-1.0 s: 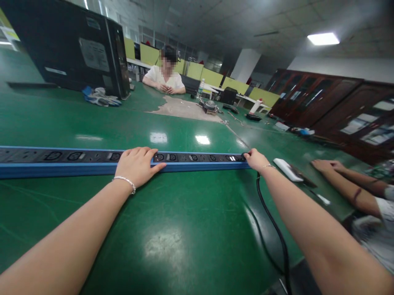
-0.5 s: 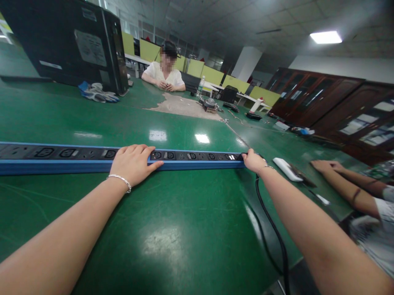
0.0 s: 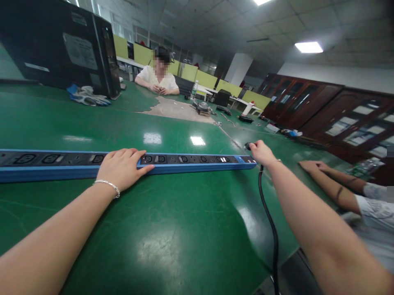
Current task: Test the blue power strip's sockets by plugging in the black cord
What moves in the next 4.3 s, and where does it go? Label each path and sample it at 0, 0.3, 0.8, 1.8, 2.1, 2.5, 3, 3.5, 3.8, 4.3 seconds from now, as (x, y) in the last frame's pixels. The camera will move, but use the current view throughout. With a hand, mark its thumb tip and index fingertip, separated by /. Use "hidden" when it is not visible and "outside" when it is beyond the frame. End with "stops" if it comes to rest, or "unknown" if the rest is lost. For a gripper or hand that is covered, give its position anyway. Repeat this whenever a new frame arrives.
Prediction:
black power cord with plug: (269, 215) (268, 215) (265, 214) (266, 219) (264, 218) (262, 214) (263, 213) (255, 210) (237, 212) (235, 213)
right hand: (248, 145)/(249, 148) (246, 155)/(246, 158) (239, 157)/(242, 159) (240, 156)/(242, 158) (241, 156)/(242, 159) (241, 156)/(243, 160) (244, 152)/(244, 158) (229, 150)/(228, 154) (215, 153)/(216, 155) (213, 154)/(215, 156)

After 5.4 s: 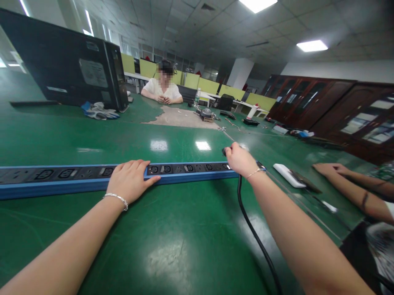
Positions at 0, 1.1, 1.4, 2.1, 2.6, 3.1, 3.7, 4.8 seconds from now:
black power cord with plug: (245, 215) (206, 221) (204, 221) (201, 226) (201, 225) (176, 229) (164, 234) (171, 227)
left hand: (158, 175)/(150, 162) (159, 175)/(149, 162) (159, 175)/(148, 160) (125, 182)/(115, 160) stops
right hand: (227, 148)/(229, 151) (178, 160)/(179, 160) (179, 160)/(180, 160) (177, 165)/(177, 163) (179, 161)/(183, 161) (144, 161)/(145, 162) (133, 164)/(135, 159) (142, 158)/(143, 159)

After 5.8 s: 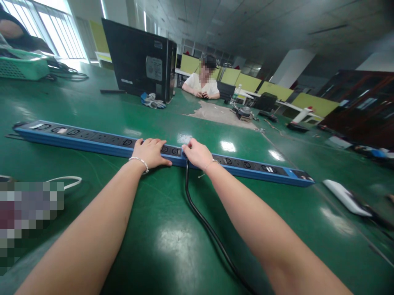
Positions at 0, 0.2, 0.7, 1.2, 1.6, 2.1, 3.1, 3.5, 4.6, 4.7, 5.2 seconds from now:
black power cord with plug: (196, 211) (195, 211) (197, 220) (195, 217) (201, 218) (156, 214) (149, 219) (150, 220) (171, 219) (172, 219) (177, 223)
left hand: (172, 162)/(165, 142) (173, 153)/(168, 142) (191, 153)/(189, 150) (193, 150)/(186, 149) (195, 146)/(187, 144) (152, 128)/(146, 127) (154, 142)/(149, 141) (155, 143)/(150, 141) (189, 146)/(184, 145) (189, 148)/(183, 145) (191, 150)/(185, 147)
right hand: (185, 146)/(187, 149) (212, 154)/(209, 156) (216, 163)/(214, 155) (216, 162)/(214, 154) (216, 162)/(213, 154) (216, 162)/(213, 154) (216, 162)/(213, 155) (212, 164)/(212, 155) stops

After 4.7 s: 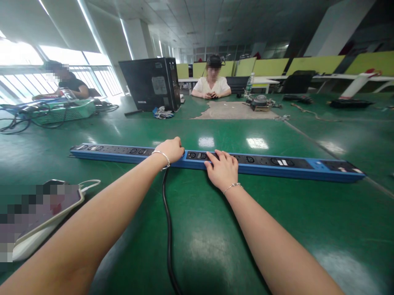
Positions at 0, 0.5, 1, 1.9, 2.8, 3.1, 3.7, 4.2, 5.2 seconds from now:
black power cord with plug: (169, 216) (174, 220) (174, 218) (200, 216) (202, 216) (204, 217) (206, 212) (209, 213) (225, 198)
left hand: (182, 149)/(179, 148) (184, 151)/(181, 149) (184, 151)/(180, 150) (214, 149)/(211, 148) (216, 151)/(212, 147) (217, 154)/(214, 149) (202, 151)/(200, 148) (207, 161)/(201, 151) (209, 164)/(201, 152)
right hand: (207, 162)/(207, 153) (206, 161)/(209, 153) (234, 170)/(238, 156) (232, 168)/(236, 155) (232, 168)/(236, 155) (232, 168)/(236, 155) (231, 168)/(234, 153) (212, 160)/(211, 150) (231, 132)/(233, 119)

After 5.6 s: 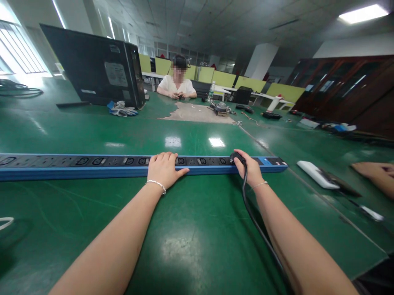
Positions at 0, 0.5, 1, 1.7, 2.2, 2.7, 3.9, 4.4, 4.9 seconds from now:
black power cord with plug: (252, 216) (247, 217) (246, 217) (281, 214) (279, 217) (278, 217) hidden (287, 217) (295, 215)
right hand: (235, 158)/(234, 151) (234, 163)/(230, 155) (232, 161)/(231, 155) (266, 157)/(265, 153) (261, 157)/(260, 151) (258, 160)/(255, 156) unknown

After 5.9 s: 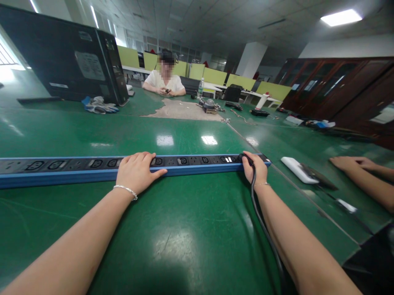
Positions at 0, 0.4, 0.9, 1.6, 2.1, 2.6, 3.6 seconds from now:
black power cord with plug: (259, 213) (260, 215) (241, 209) (226, 214) (228, 219) (207, 216) (186, 218)
right hand: (244, 158)/(243, 153) (244, 158)/(243, 153) (226, 153)/(224, 151) (217, 158)/(216, 153) (216, 159)/(215, 153) (191, 154)/(190, 149) (169, 156)/(173, 150)

